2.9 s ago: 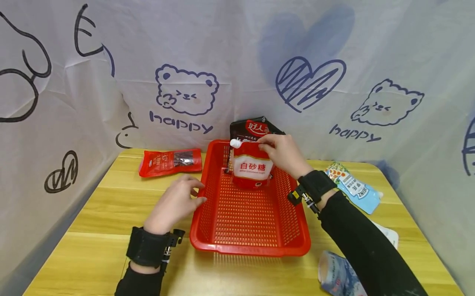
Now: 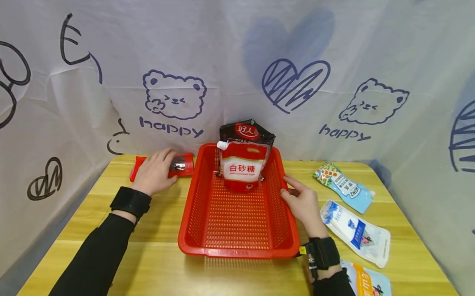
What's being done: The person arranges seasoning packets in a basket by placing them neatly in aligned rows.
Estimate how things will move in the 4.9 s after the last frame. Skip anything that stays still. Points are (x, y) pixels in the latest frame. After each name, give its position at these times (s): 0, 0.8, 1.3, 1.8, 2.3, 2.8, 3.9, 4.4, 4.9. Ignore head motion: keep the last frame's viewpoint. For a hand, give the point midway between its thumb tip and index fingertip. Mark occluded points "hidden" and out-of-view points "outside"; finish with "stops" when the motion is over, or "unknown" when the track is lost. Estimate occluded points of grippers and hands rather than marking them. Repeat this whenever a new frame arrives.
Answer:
red dried chili packet: (163, 167) (164, 169) (165, 171) (159, 170) (168, 171) (173, 176) (194, 179) (211, 185) (217, 189)
left hand: (178, 164) (178, 168) (173, 169) (167, 165) (177, 165) (188, 168) (210, 176) (224, 181) (233, 187)
right hand: (279, 180) (279, 180) (279, 180) (278, 181) (278, 181) (279, 181) (285, 175) (262, 179) (251, 185)

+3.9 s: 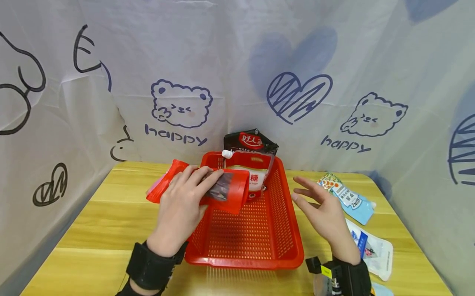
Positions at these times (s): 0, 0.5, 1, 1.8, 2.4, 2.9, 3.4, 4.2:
red dried chili packet: (200, 186) (217, 192) (223, 196) (230, 190) (241, 180) (238, 180) (232, 183) (233, 185)
left hand: (216, 183) (230, 188) (238, 194) (231, 190) (223, 184) (214, 172) (220, 177) (222, 179)
right hand: (289, 183) (267, 187) (255, 193) (259, 189) (268, 185) (266, 186) (259, 189) (263, 186)

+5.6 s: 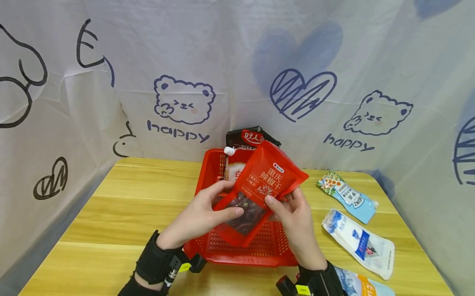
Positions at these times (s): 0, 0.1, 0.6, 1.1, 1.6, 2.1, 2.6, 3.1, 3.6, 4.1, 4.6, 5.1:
red dried chili packet: (258, 193) (258, 193) (253, 198) (252, 207) (260, 193) (254, 178) (247, 187) stops
left hand: (240, 195) (239, 194) (235, 196) (238, 206) (229, 193) (200, 181) (202, 189) stops
right hand: (269, 184) (270, 184) (285, 180) (280, 187) (282, 175) (263, 163) (250, 169) (244, 168) (275, 157) (321, 161) (337, 185) (336, 194)

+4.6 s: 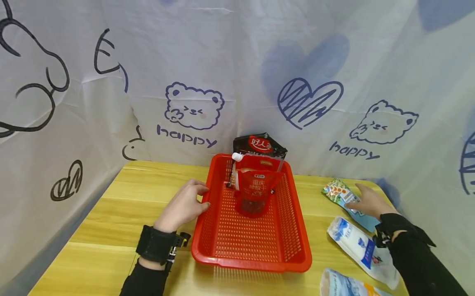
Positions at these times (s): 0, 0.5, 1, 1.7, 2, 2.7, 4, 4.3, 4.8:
light blue Heinz pouch: (353, 205) (350, 203) (351, 198) (340, 185) (336, 184) (306, 192) (256, 199) (250, 204) (250, 208)
left hand: (209, 195) (209, 195) (209, 194) (209, 195) (209, 195) (209, 195) (223, 177) (231, 186) (232, 185)
right hand: (343, 192) (341, 202) (340, 195) (328, 180) (321, 179) (289, 192) (251, 204) (245, 209) (247, 204)

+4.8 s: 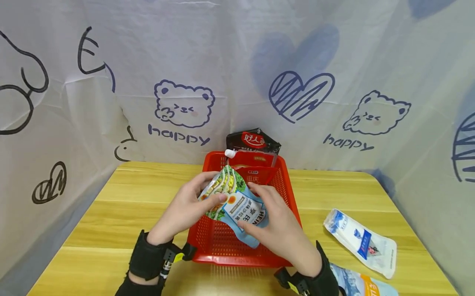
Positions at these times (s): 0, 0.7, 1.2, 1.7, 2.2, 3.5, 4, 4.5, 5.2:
light blue Heinz pouch: (239, 207) (239, 215) (246, 206) (250, 195) (248, 197) (245, 203) (248, 195) (243, 194) (240, 205)
left hand: (225, 183) (234, 197) (231, 195) (238, 202) (234, 200) (228, 201) (221, 187) (215, 187) (220, 194)
right hand: (241, 202) (242, 205) (251, 197) (261, 187) (261, 188) (262, 192) (271, 185) (267, 186) (252, 203)

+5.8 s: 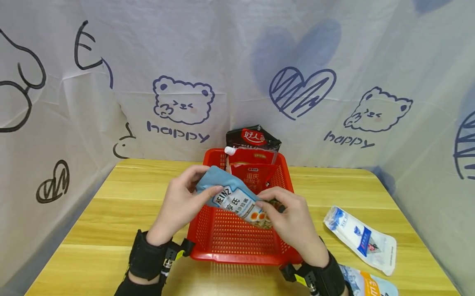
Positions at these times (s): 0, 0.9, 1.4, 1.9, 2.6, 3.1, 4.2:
light blue Heinz pouch: (237, 199) (236, 190) (235, 193) (235, 197) (237, 203) (241, 208) (247, 204)
left hand: (218, 180) (226, 184) (225, 185) (224, 192) (228, 200) (221, 190) (206, 193)
right hand: (255, 200) (251, 197) (254, 192) (257, 188) (250, 199) (259, 194) (246, 186)

